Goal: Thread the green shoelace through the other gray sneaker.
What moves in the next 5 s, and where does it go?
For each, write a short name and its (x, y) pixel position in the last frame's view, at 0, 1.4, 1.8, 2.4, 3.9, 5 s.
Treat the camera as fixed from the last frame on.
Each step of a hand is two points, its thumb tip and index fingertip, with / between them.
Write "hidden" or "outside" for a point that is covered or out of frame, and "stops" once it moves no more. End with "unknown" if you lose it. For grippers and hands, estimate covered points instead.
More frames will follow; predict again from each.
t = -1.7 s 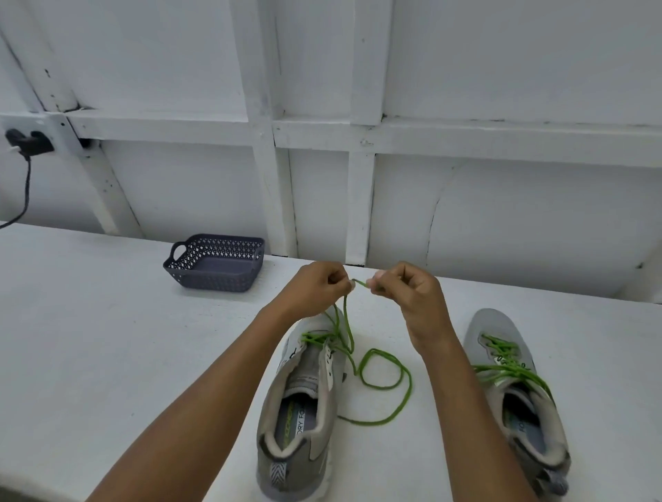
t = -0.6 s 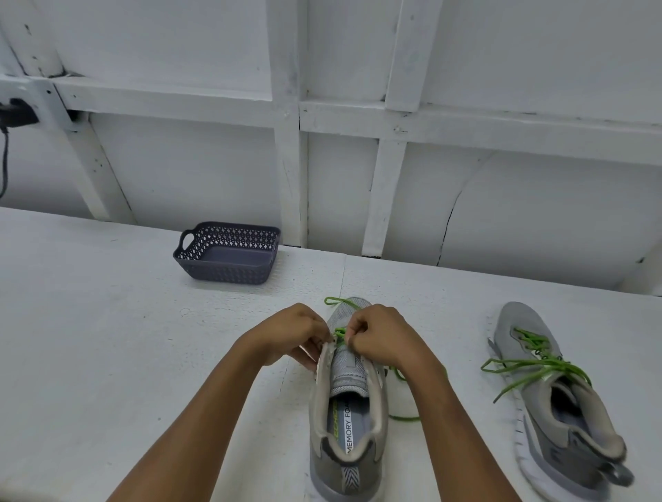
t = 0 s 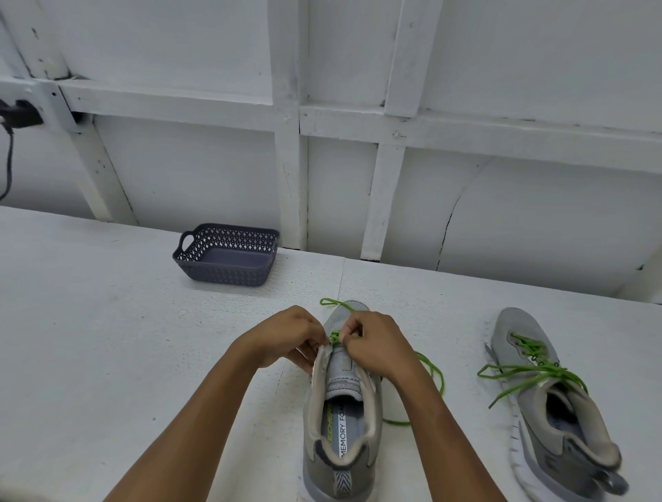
left hand: (320, 340)/(325, 353) (298, 291)/(300, 295) (302, 285)/(304, 293) (300, 279)/(300, 289) (322, 333)/(325, 344) (322, 330)/(319, 346)
right hand: (352, 338)/(339, 341) (356, 340)/(376, 330) (358, 344)/(395, 352) (356, 346)/(387, 365) (345, 341)/(348, 345) (348, 317)/(350, 330)

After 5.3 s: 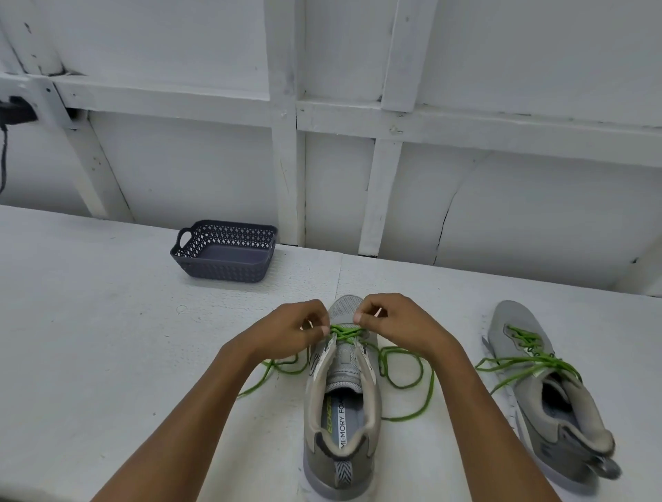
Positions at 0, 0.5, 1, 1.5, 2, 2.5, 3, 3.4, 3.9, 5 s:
green shoelace: (346, 335) (334, 331) (339, 334) (336, 333) (330, 336) (321, 335) (324, 337) (352, 334) (406, 411) (356, 335)
left hand: (326, 329)/(325, 331) (327, 327)/(318, 340) (326, 336)/(326, 343) (330, 335)/(328, 338) (300, 313)/(300, 316) (276, 374)/(268, 379) (297, 329)/(318, 320) (349, 319)/(356, 315) (356, 343)/(355, 351) (313, 281)/(320, 283)
right hand: (355, 314)/(355, 322) (344, 335)/(348, 342) (350, 336)/(353, 333) (346, 338)/(341, 338) (356, 338)/(357, 332) (348, 338)/(363, 341) (381, 350)/(385, 361) (386, 352)/(380, 353) (382, 351)/(377, 354) (389, 341)/(398, 354)

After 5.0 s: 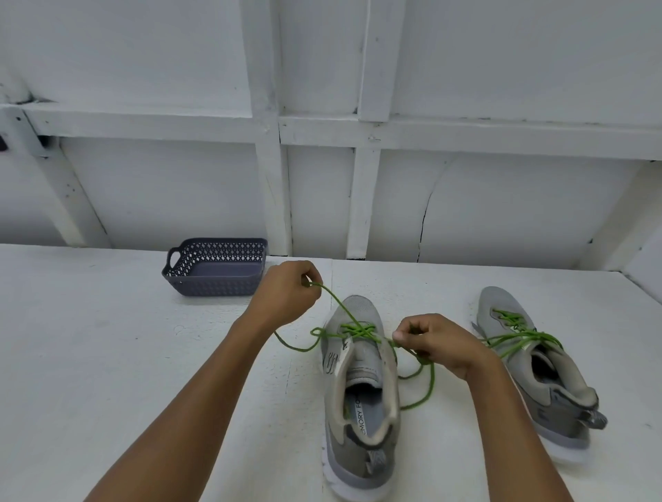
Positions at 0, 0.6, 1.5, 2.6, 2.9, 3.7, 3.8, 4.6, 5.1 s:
green shoelace: (360, 332) (375, 336) (376, 337) (395, 345) (402, 351) (409, 374) (408, 372) (406, 366) (406, 366)
left hand: (314, 285)/(320, 287) (340, 287)/(321, 304) (338, 323)/(338, 322) (357, 331)/(357, 333) (353, 322)/(357, 329) (363, 338)/(360, 340) (360, 335)/(359, 339) (359, 334)/(360, 337) (357, 340)/(362, 338)
right hand: (391, 334)/(401, 346) (430, 302)/(433, 316) (389, 342)/(395, 352) (402, 330)/(403, 334) (413, 320)/(414, 325) (378, 336)/(383, 346) (381, 338)/(384, 345) (381, 341)/(386, 340) (381, 344)/(386, 342)

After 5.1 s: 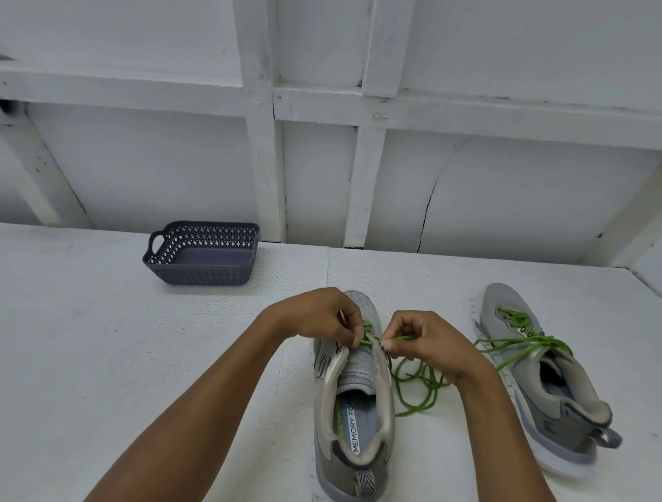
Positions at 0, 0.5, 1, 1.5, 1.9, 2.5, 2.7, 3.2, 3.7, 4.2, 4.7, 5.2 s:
green shoelace: (405, 371) (406, 375) (403, 376) (400, 370) (400, 368) (402, 369) (403, 374) (406, 373) (406, 374) (405, 363) (421, 359) (417, 354)
left hand: (354, 341)/(359, 338) (353, 341)/(355, 340) (351, 326)/(354, 331) (350, 329)/(354, 331) (332, 306)/(345, 311) (358, 341)/(359, 343) (355, 334)/(355, 345) (360, 338)/(359, 341) (357, 328)/(356, 337) (348, 303)/(356, 307) (400, 329)/(404, 323) (379, 285)/(371, 264)
right hand: (379, 346)/(385, 344) (373, 338)/(380, 349) (368, 329)/(377, 354) (373, 330)/(378, 342) (378, 341)/(379, 343) (376, 337)/(379, 345) (375, 338)/(380, 357) (376, 345)/(377, 345) (387, 349)/(387, 353) (393, 325)/(391, 334) (405, 291)/(413, 307) (426, 278)/(420, 290)

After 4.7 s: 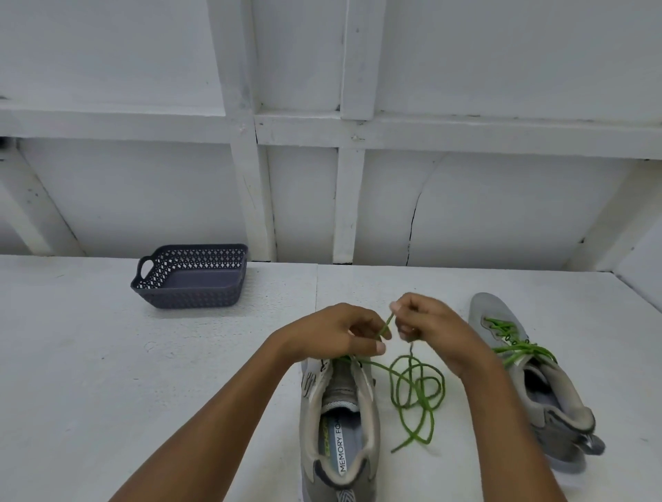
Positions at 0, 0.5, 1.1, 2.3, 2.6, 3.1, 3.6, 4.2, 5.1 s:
green shoelace: (405, 373) (402, 367) (375, 348) (365, 359) (334, 347) (326, 344) stops
left hand: (384, 343)/(388, 336) (363, 300)/(356, 280) (313, 251)/(306, 271) (340, 353)/(315, 364) (316, 357)/(319, 368) (316, 357)/(319, 370) (308, 362)/(316, 367) (310, 360)/(317, 363) (315, 353)/(317, 358)
right hand: (387, 305)/(396, 321) (406, 291)/(401, 304) (444, 269)/(445, 298) (345, 329)/(355, 348) (338, 350)/(342, 355) (333, 360)/(328, 367) (323, 359)/(324, 368) (339, 357)/(324, 360) (336, 359)/(329, 351)

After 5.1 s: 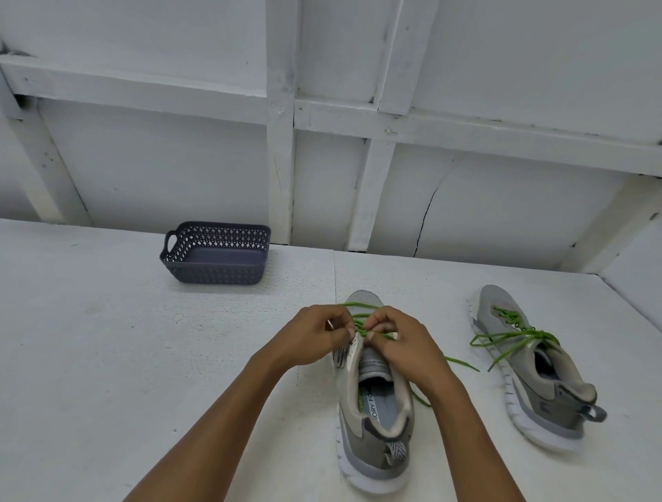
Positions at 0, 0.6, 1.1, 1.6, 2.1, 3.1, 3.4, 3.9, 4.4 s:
left hand: (350, 329)/(352, 334) (339, 346)/(334, 356) (349, 352)/(344, 359) (346, 344)/(325, 345) (329, 320)/(314, 329) (354, 336)/(357, 338) (349, 338)/(350, 343) (337, 314)/(329, 328) (319, 373)/(330, 368)
right hand: (370, 335)/(365, 327) (384, 329)/(390, 347) (395, 332)/(399, 352) (398, 333)/(398, 349) (393, 330)/(394, 341) (366, 331)/(369, 333) (360, 330)/(370, 335) (376, 323)/(385, 325) (380, 337)/(396, 341)

